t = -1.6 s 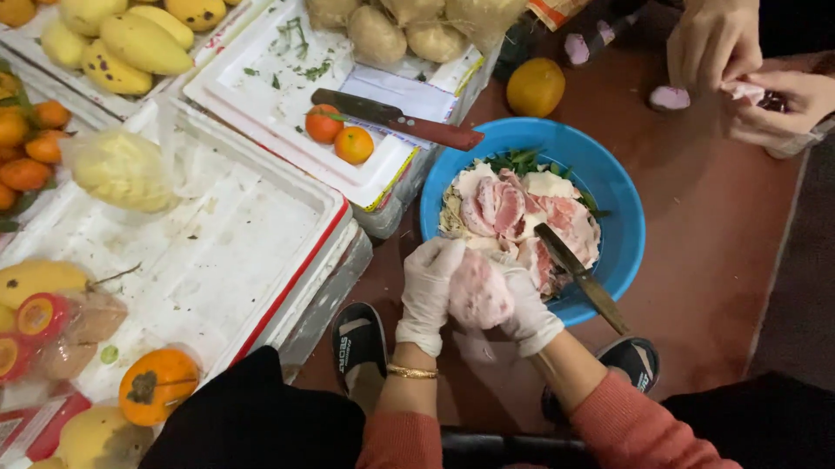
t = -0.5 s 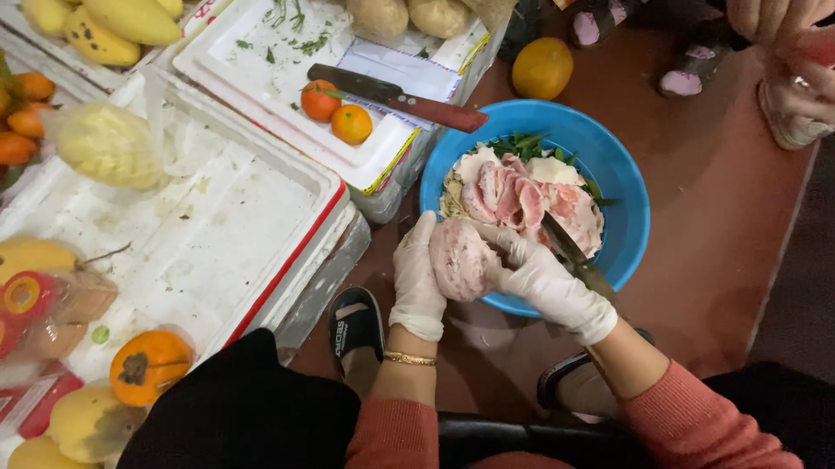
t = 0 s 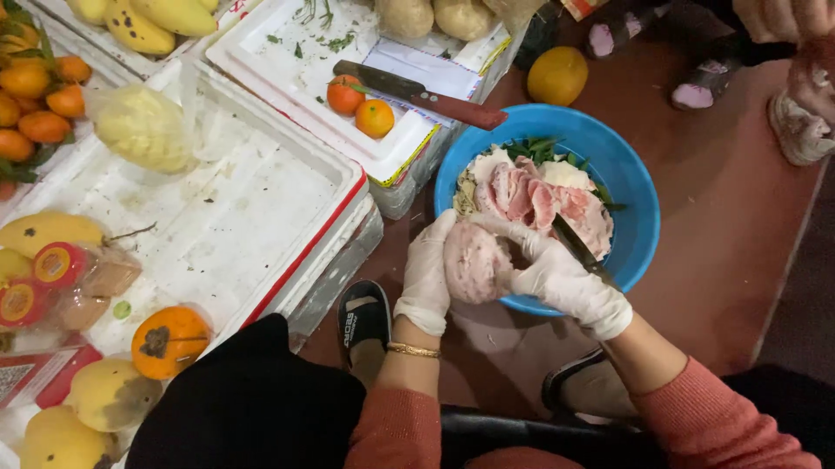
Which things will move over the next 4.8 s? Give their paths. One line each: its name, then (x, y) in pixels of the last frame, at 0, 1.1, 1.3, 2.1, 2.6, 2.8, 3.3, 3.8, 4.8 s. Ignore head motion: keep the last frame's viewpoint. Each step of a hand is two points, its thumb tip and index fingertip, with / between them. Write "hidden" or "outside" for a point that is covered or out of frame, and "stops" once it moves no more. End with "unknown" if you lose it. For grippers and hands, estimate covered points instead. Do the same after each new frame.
peeled pink pomelo piece: (475, 262) (447, 222) (455, 234) (518, 329) (511, 328) (506, 313) (500, 322) (506, 320) (482, 288)
left hand: (467, 202)/(466, 212) (425, 162)/(435, 175) (444, 175)/(450, 190) (517, 266)/(514, 262) (511, 265)/(506, 265) (506, 255)/(503, 264) (515, 265)/(512, 269) (517, 267)/(522, 278) (469, 233)/(480, 244)
right hand: (487, 270)/(476, 212) (466, 304)/(460, 291) (478, 326)/(473, 308) (528, 320)/(532, 282) (537, 300)/(538, 286) (522, 329)/(528, 285) (520, 315)/(518, 281) (528, 312)/(523, 281) (532, 190)/(548, 188)

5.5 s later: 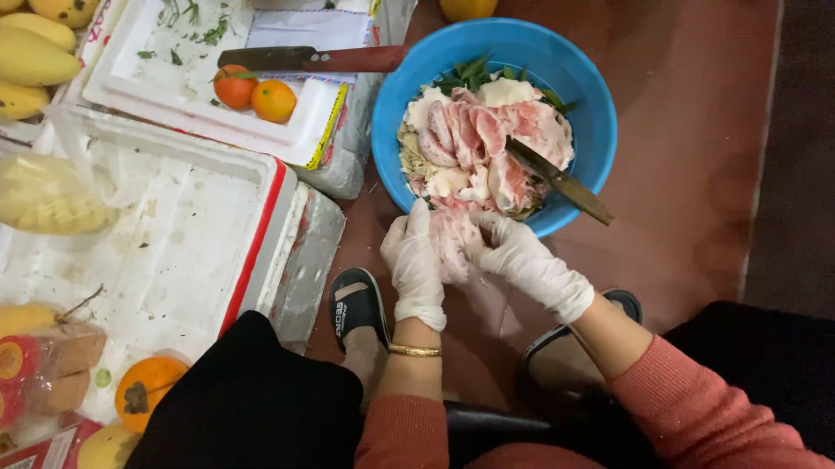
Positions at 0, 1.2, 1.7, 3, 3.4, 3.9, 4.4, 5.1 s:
peeled pink pomelo piece: (455, 242) (466, 248) (464, 252) (455, 236) (460, 242) (467, 246) (484, 250) (467, 247)
left hand: (426, 207)/(431, 223) (440, 208)/(446, 225) (445, 201)/(452, 212) (436, 194)/(436, 202) (467, 206)/(458, 207) (458, 208)/(453, 207) (463, 209)/(459, 207) (455, 206)/(452, 207)
right hand: (464, 241)/(460, 215) (470, 231)/(478, 198) (475, 222)/(467, 203) (446, 233)/(446, 196) (468, 261)/(462, 193) (473, 241)/(465, 204) (479, 212)/(480, 203) (469, 204)/(464, 197)

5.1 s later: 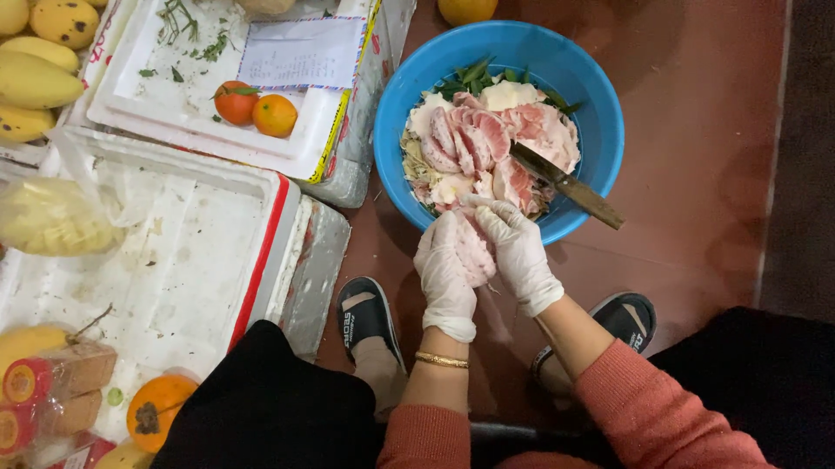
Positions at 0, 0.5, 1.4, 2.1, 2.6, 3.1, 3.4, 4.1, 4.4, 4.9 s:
peeled pink pomelo piece: (471, 249) (466, 244) (448, 239) (463, 240) (459, 233) (458, 239) (469, 244) (470, 238) (479, 227) (479, 236)
left hand: (458, 208)/(454, 209) (444, 200)/(449, 212) (435, 197)/(443, 191) (467, 195)/(480, 190) (464, 220)/(475, 216) (456, 218)/(465, 217) (459, 221)/(469, 222) (452, 207)/(459, 197) (490, 239)/(470, 193) (483, 248)/(473, 209)
right hand: (471, 206)/(466, 199) (473, 206)/(477, 196) (452, 254)/(443, 196) (456, 214)/(459, 199) (459, 225)/(458, 195) (475, 271)/(467, 196) (457, 236)/(459, 191) (475, 257)/(477, 203) (482, 261)/(481, 189) (488, 266)/(481, 193)

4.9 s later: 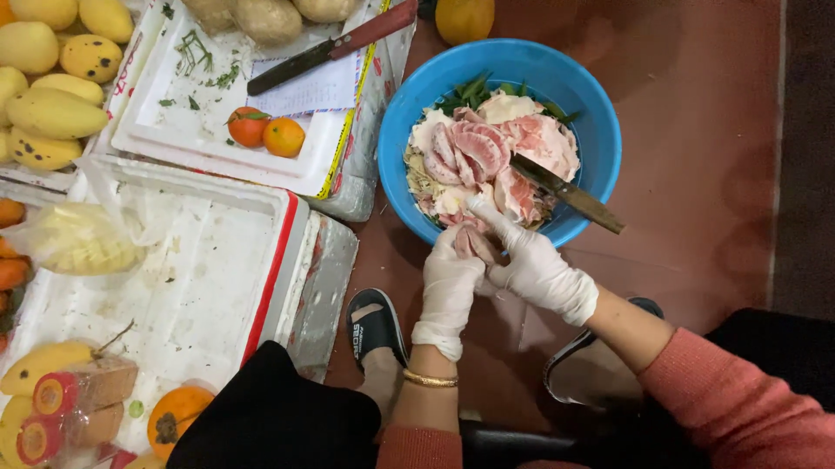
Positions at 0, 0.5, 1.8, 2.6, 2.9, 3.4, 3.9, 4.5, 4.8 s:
right hand: (483, 274)/(474, 204) (507, 248)/(481, 208) outside outside outside outside outside outside outside

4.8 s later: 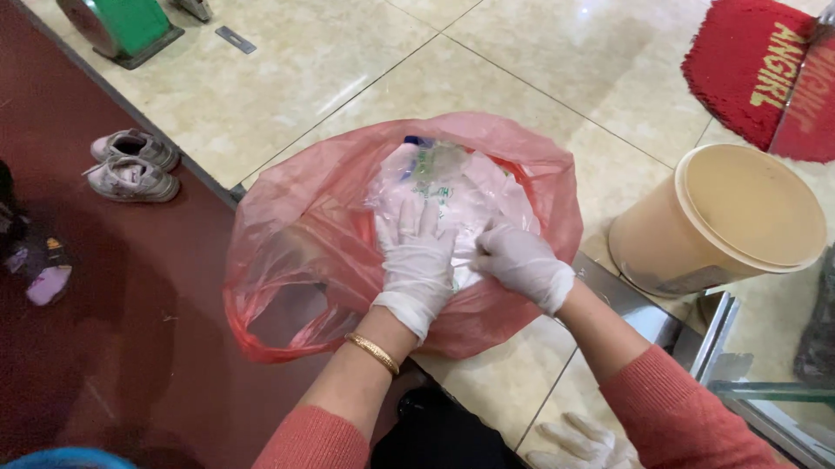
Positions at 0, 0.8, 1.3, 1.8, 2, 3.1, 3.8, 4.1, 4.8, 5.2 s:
clear plastic bag: (480, 228) (485, 238) (613, 177) (361, 386) outside outside outside outside outside outside
left hand: (452, 266)/(455, 236) (465, 253)/(448, 238) (467, 275)/(445, 239) (212, 411)/(219, 417) outside outside outside outside outside unknown
right hand: (473, 270)/(482, 264) (504, 265)/(522, 261) (766, 127)/(746, 102) outside outside outside outside outside outside outside

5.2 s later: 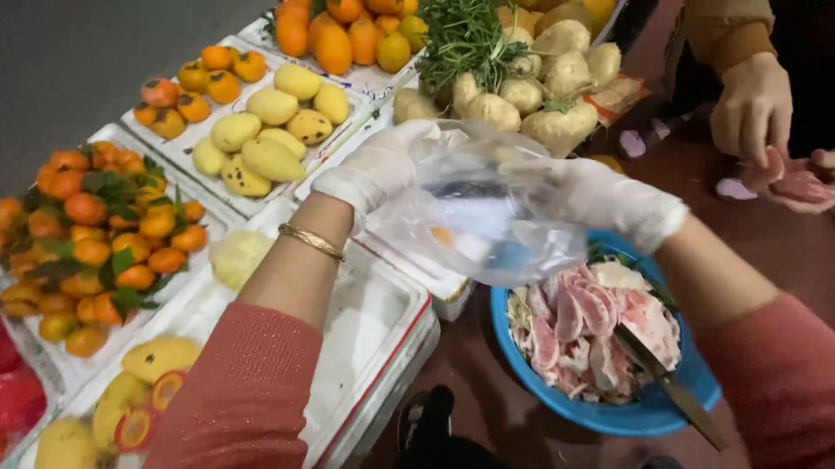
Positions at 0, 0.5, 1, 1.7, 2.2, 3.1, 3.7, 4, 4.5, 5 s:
knife with brown wooden handle: (667, 382) (667, 382) (667, 382) (667, 382) (667, 382) (667, 382) (667, 382) (661, 377) (701, 428) (705, 429)
clear plastic bag: (476, 208) (469, 224) (459, 210) (460, 224) (473, 224) (453, 228) (445, 204) stops
left hand: (452, 163)/(447, 137) (436, 169)/(443, 138) (410, 175)/(413, 172) (458, 208)/(438, 168) (444, 212)/(449, 202) (444, 211)/(438, 207) (298, 182)/(303, 166) (506, 346)/(515, 331) (611, 306)/(585, 271) (568, 322)/(564, 271)
right hand: (552, 214)/(532, 173) (482, 217)/(464, 171) (487, 215)/(456, 172) (479, 243)/(475, 206) (523, 207)/(520, 186) (477, 224)/(474, 212) (618, 287)/(614, 261) (658, 404)/(668, 362) (689, 431)/(696, 422) (698, 420)/(692, 376)

